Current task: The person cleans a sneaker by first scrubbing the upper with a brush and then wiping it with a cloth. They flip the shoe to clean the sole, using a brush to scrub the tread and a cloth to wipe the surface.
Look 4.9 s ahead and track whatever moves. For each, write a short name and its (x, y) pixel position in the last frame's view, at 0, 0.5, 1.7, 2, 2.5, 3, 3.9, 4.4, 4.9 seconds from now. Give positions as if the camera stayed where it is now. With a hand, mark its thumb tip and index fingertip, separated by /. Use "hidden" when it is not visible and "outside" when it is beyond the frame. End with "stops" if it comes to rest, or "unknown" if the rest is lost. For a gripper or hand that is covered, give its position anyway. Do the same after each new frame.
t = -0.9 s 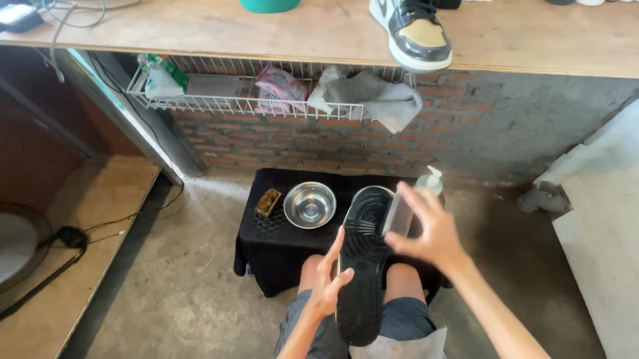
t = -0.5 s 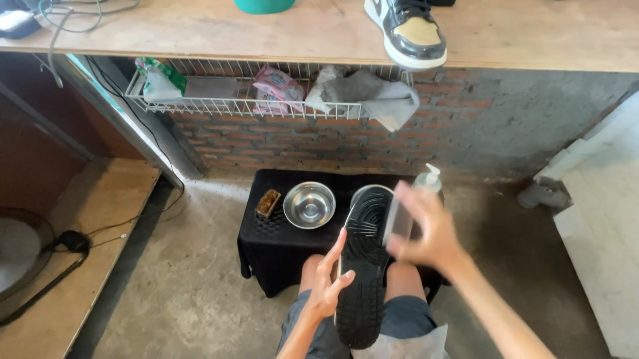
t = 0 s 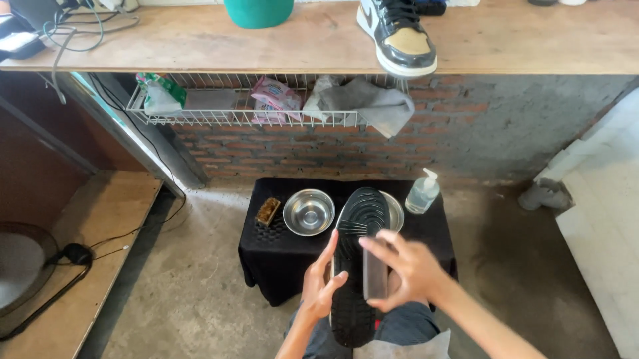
sneaker with black sole: (357, 267) (362, 276) (368, 281) (370, 281) (362, 284) (362, 275) (361, 283) (358, 285) (357, 276)
rectangular grey-brown scrub brush: (375, 271) (392, 207) (375, 224) (399, 194) (359, 221) (385, 193) (361, 259) (374, 239) (380, 273)
left hand: (346, 274)/(336, 232) (352, 278)/(343, 241) (362, 283)/(354, 244) (360, 283)/(349, 243) (354, 280)/(342, 241) (351, 277)/(346, 241) (352, 278)/(343, 237) (353, 279)/(348, 237) (348, 277)/(346, 234)
right hand: (371, 294)/(369, 233) (376, 230)/(390, 182) (364, 235)/(392, 191) (379, 202)/(406, 177) (351, 230)/(374, 186) (365, 216)/(383, 172) (358, 285)/(348, 226) (371, 275)/(363, 214) (384, 303)/(362, 245)

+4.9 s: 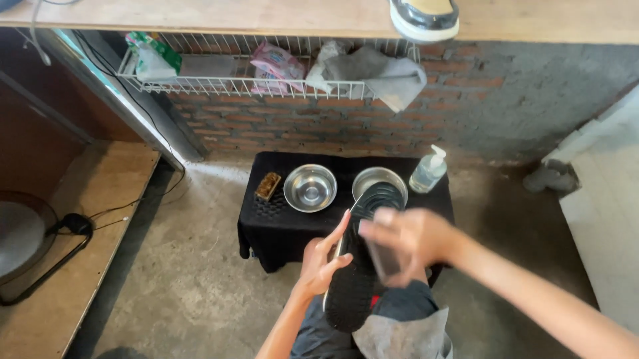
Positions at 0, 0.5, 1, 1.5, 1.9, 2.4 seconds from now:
rectangular grey-brown scrub brush: (383, 255) (387, 213) (380, 259) (388, 221) (378, 242) (379, 255)
right hand: (386, 285)/(367, 226) (379, 254)/(382, 187) (371, 282)/(377, 220) (370, 252)/(388, 195) (366, 268)/(382, 204) (368, 285)/(373, 216)

